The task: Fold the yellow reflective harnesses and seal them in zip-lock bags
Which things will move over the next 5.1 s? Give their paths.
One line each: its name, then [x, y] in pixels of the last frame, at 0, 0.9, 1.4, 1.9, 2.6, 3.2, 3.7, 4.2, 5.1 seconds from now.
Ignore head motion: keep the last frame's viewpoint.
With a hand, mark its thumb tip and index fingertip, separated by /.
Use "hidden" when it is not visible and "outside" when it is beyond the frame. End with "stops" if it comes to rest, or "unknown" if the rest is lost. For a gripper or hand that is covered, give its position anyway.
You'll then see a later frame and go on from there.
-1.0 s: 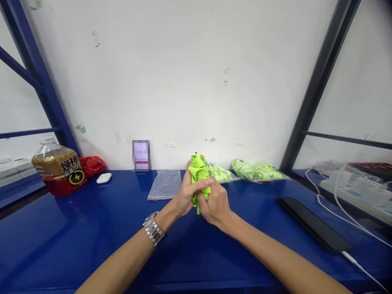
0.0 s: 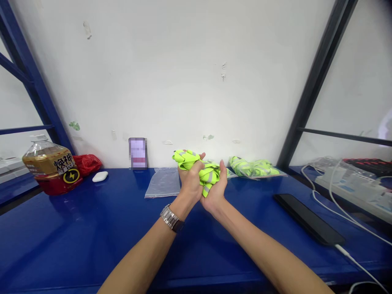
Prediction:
left hand: [205, 165]/[191, 151] [204, 174]/[198, 168] [203, 175]/[194, 159] [209, 181]/[205, 162] [205, 174]/[193, 158] [207, 183]/[193, 162] [204, 180]/[194, 164] [201, 177]/[193, 161] [209, 187]/[192, 162]
right hand: [220, 162]/[198, 159] [217, 168]/[209, 163] [207, 163]/[199, 166] [205, 167]/[197, 174] [203, 167]/[193, 164] [201, 177]/[197, 171] [234, 159]/[196, 165] [233, 155]/[201, 163] [204, 173]/[200, 166]

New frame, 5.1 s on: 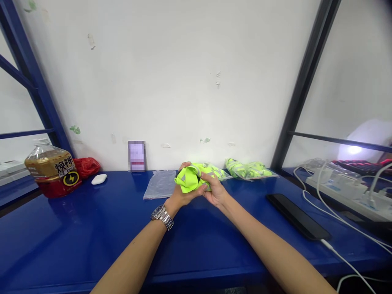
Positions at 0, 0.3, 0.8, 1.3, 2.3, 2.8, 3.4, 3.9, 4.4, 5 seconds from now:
yellow reflective harness: [194, 177] [196, 170] [201, 178] [193, 188] [195, 191] [196, 192] [197, 193] [196, 194] [197, 197] [191, 195]
clear zip-lock bag: [161, 185] [161, 185] [165, 183] [169, 176] [161, 192] [163, 200] [165, 200] [165, 197] [166, 197] [167, 195]
left hand: [204, 187]/[189, 164] [209, 184]/[199, 159] [163, 196]/[164, 192] [170, 182]/[166, 187] [184, 209]/[188, 177] [188, 203]/[195, 170] [189, 205]/[197, 171] [190, 204]/[190, 179] [188, 205]/[191, 187] [187, 204]/[190, 186]
right hand: [199, 173]/[196, 167] [203, 167]/[204, 160] [206, 173]/[210, 166] [195, 181]/[201, 172] [194, 185]/[199, 175] [192, 197]/[191, 184] [190, 202]/[191, 198] [193, 192]/[188, 186] [200, 205]/[191, 194] [189, 205]/[190, 195]

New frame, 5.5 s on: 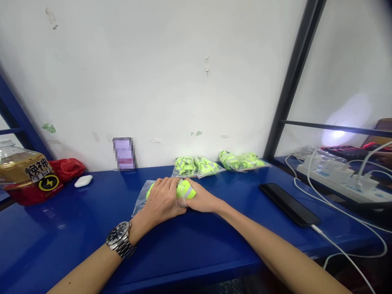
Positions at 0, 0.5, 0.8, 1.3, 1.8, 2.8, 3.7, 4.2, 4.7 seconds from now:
yellow reflective harness: [180, 191] [178, 191] [179, 194] [175, 197] [168, 198] [170, 194] [175, 196] [177, 188] [172, 194]
clear zip-lock bag: [158, 195] [157, 194] [157, 196] [153, 196] [157, 196] [164, 194] [172, 196] [175, 186] [171, 193]
left hand: [178, 201]/[181, 183] [179, 200]/[180, 182] [181, 203]/[180, 183] [179, 205]/[179, 185] [179, 208]/[183, 190] [185, 204]/[185, 186] [190, 209]/[192, 186] [167, 195]/[169, 182] [167, 201]/[165, 208]
right hand: [178, 204]/[178, 189] [176, 203]/[178, 189] [185, 207]/[176, 188] [187, 199]/[174, 191] [178, 209]/[179, 204] [183, 203]/[190, 199] [186, 198]/[190, 200] [173, 193]/[182, 177] [182, 194]/[174, 183]

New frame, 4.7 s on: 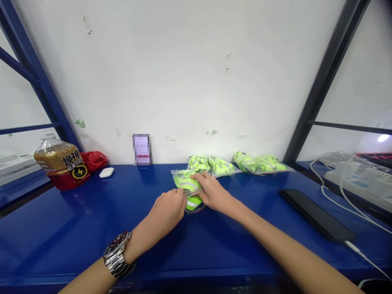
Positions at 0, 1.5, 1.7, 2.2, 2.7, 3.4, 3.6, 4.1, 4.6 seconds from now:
yellow reflective harness: [189, 190] [185, 183] [184, 182] [187, 184] [185, 185] [186, 179] [189, 179] [194, 182] [194, 190]
clear zip-lock bag: [188, 189] [185, 186] [184, 185] [187, 187] [184, 185] [186, 183] [189, 182] [194, 182] [194, 188]
left hand: [184, 197]/[182, 203] [187, 192]/[183, 203] [188, 196]/[184, 206] [186, 193]/[181, 197] [168, 188]/[174, 195] [182, 180]/[180, 166] [179, 176]/[177, 172] [180, 164]/[178, 166] [180, 169]/[176, 171]
right hand: [199, 191]/[191, 180] [185, 195]/[189, 181] [189, 188]/[187, 180] [197, 198]/[192, 173] [204, 204]/[201, 197] [202, 175]/[200, 172] [203, 169]/[205, 171] [211, 161]/[213, 164] [214, 165]/[216, 168]

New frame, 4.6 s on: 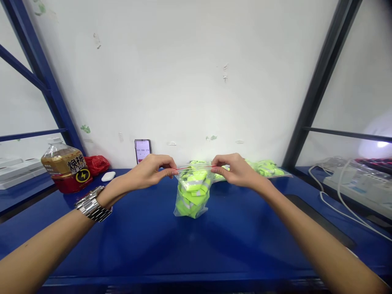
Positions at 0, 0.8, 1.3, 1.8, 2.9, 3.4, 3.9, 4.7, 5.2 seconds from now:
left hand: [179, 173]/[175, 176] [176, 170]/[174, 172] [175, 173]/[178, 173] [178, 174]/[176, 175] [177, 173]/[175, 175] [206, 178]/[204, 174] [202, 179]/[197, 180] [182, 178]/[195, 183] [193, 179]/[197, 184]
right hand: [212, 169]/[213, 172] [212, 171]/[213, 174] [214, 169]/[214, 172] [215, 169]/[214, 172] [215, 170]/[215, 173] [209, 175]/[209, 179] [209, 175]/[208, 177] [206, 177]/[203, 179] [206, 180]/[204, 182]

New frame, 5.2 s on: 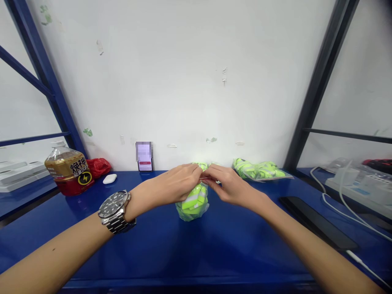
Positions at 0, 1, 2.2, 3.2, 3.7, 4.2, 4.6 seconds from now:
left hand: [193, 181]/[196, 185] [198, 179]/[195, 183] [187, 181]/[193, 184] [184, 181]/[190, 186] [188, 180]/[190, 187] [183, 184]/[193, 188] [185, 183]/[196, 187]

